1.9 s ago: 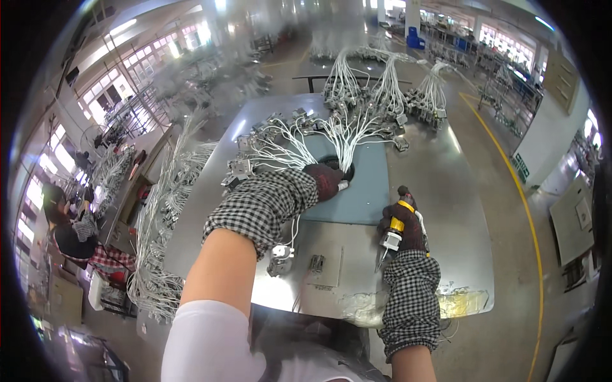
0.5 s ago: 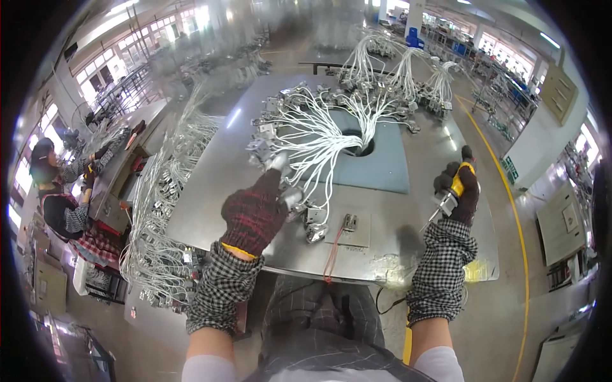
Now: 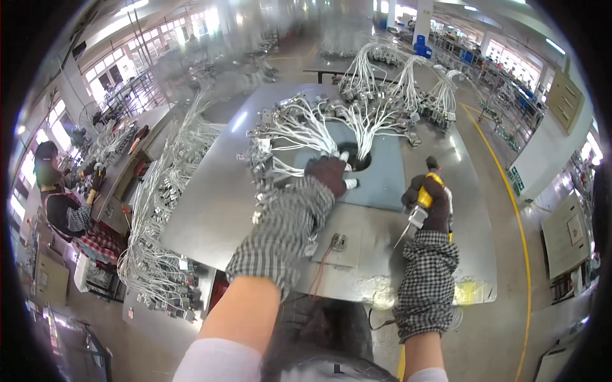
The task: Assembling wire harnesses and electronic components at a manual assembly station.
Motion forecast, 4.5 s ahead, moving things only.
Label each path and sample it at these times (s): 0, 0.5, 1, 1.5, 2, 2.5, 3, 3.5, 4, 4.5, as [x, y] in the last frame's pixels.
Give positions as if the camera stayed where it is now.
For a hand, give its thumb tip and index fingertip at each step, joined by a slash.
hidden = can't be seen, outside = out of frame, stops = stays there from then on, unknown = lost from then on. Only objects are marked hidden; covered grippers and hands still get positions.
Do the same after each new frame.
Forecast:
yellow electric screwdriver: [425, 199] [416, 202] [419, 199] [437, 197] [428, 193] [412, 198] [396, 210] [382, 214] [384, 219] [385, 214]
bundle of white wires: [306, 158] [307, 172] stops
metal thermostat with white lead: [299, 244] [302, 245] [305, 246] [309, 245] [320, 234] [329, 232] [334, 234] [337, 237] stops
left hand: [357, 182]/[345, 155] [346, 231]/[341, 190] [308, 265]/[318, 227] [299, 254]/[319, 228] [331, 251]/[334, 210] [335, 246]/[337, 219] [345, 253]/[339, 221] [343, 257]/[341, 221] [306, 246]/[313, 224] [316, 233]/[314, 211]
right hand: [430, 180]/[429, 160] [421, 179]/[420, 162] [425, 179]/[424, 159] [446, 177]/[447, 151] [446, 171]/[442, 139] [423, 178]/[446, 151] [396, 193]/[445, 164] [370, 208]/[430, 177] [356, 211]/[393, 177] [362, 210]/[415, 178]

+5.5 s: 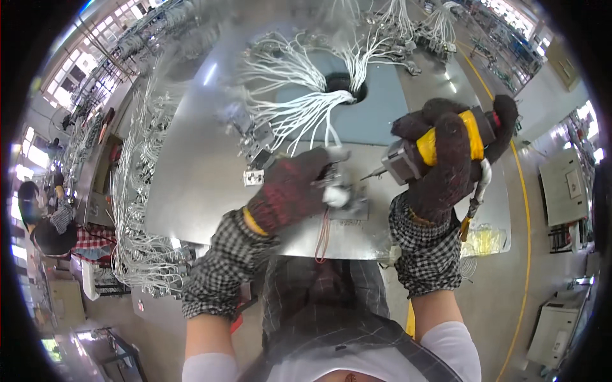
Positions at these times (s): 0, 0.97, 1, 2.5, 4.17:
yellow electric screwdriver: [440, 145] [427, 150] [422, 153] [458, 152] [424, 165]
metal thermostat with white lead: [333, 177] [348, 188] [346, 189] [376, 202] hidden
left hand: [337, 200]/[342, 159] [347, 205]/[350, 171] [348, 206]/[350, 172] [358, 206]/[351, 161] [307, 180]/[314, 166]
right hand: [454, 122]/[497, 97] [404, 143]/[471, 109] [399, 148]/[466, 113] [476, 127]/[519, 116] [439, 156]/[462, 117]

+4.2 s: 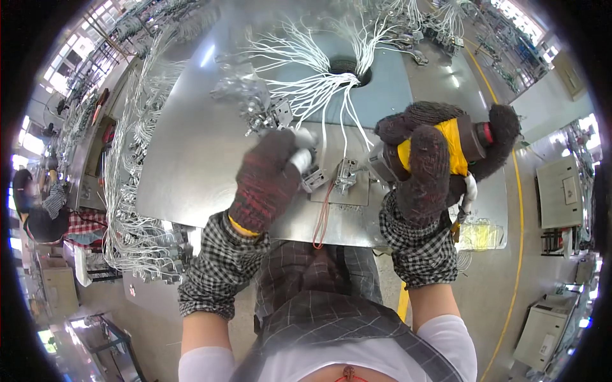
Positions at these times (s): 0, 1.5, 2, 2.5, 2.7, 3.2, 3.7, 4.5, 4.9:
yellow electric screwdriver: [435, 149] [429, 149] [440, 146] [430, 147] [421, 147] [431, 150] [423, 151] [449, 139] [449, 133]
metal thermostat with white lead: [313, 180] [316, 179] [348, 169] stops
metal thermostat with white lead: hidden hidden hidden hidden hidden [309, 144] [310, 153] [334, 165] [342, 167]
left hand: [308, 159]/[316, 146] [323, 196]/[331, 154] [357, 195]/[349, 153] [304, 152]/[304, 118] [305, 150]/[313, 125] [257, 98]/[241, 75] [324, 170]/[332, 132] [329, 188]/[339, 145] [354, 192]/[349, 152]
right hand: [451, 141]/[475, 104] [435, 134]/[473, 97] [436, 126]/[506, 99] [412, 131]/[476, 101] [435, 138]/[463, 103] [442, 130]/[471, 104] [416, 127]/[484, 111] [456, 116]/[513, 102] [432, 114]/[489, 77]

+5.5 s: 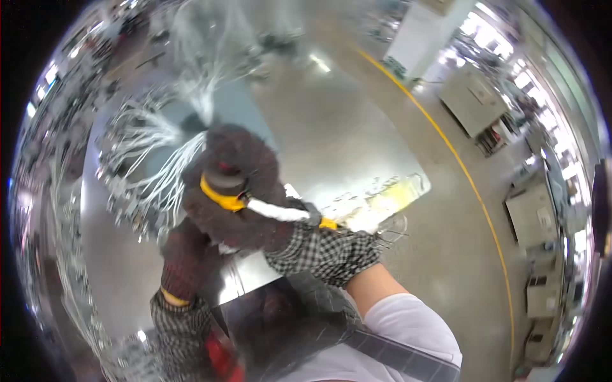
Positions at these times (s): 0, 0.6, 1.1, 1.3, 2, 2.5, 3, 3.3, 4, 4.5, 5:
yellow electric screwdriver: [224, 186] [215, 186] [254, 176] [245, 181] [251, 158] [282, 152] [260, 170] [238, 183] [189, 199] [178, 197] [255, 167]
metal thermostat with white lead: hidden hidden [147, 222] [162, 214] [220, 224] [217, 213] [233, 221] [225, 222] hidden hidden [250, 225]
left hand: [217, 240]/[213, 220] [125, 218]/[109, 191] [166, 206]/[151, 187] [152, 198]/[162, 191] [233, 235]/[213, 201] [238, 225]/[222, 189] [250, 237]/[228, 207] [242, 235]/[222, 206] [119, 205]/[118, 187] [192, 205]/[197, 188] [216, 248]/[199, 209]
right hand: [194, 203]/[202, 132] [188, 209]/[192, 140] [222, 181]/[247, 117] [215, 188]/[261, 109] [227, 161]/[272, 80] [274, 125]/[349, 62] [239, 158]/[303, 80] [217, 187]/[259, 108] [300, 223]/[270, 175] [324, 216]/[325, 188] [207, 195]/[215, 133]

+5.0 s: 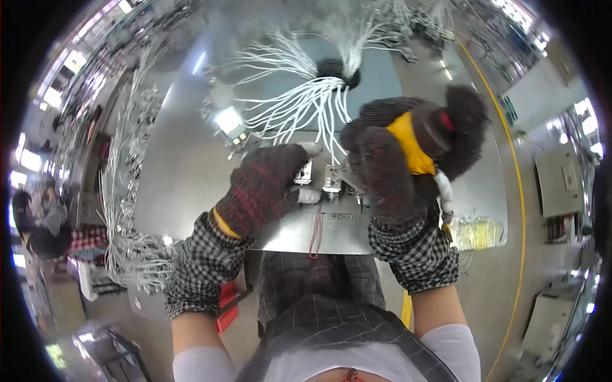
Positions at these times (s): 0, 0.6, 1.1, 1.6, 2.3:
yellow electric screwdriver: [411, 141] [428, 145] [419, 152] [403, 154] [409, 147]
metal thermostat with white lead: [303, 172] [328, 175] [332, 177] [335, 181] [331, 183]
metal thermostat with white lead: hidden [259, 170] [259, 170] [259, 170] [283, 164]
left hand: [308, 196]/[312, 151] [344, 200]/[334, 160] [342, 201]/[335, 162] [347, 205]/[336, 158] [293, 173]/[289, 142]
right hand: [348, 142]/[382, 89] [433, 124]/[498, 94] [407, 125]/[484, 99] [393, 133]/[476, 93] [441, 126]/[453, 83]

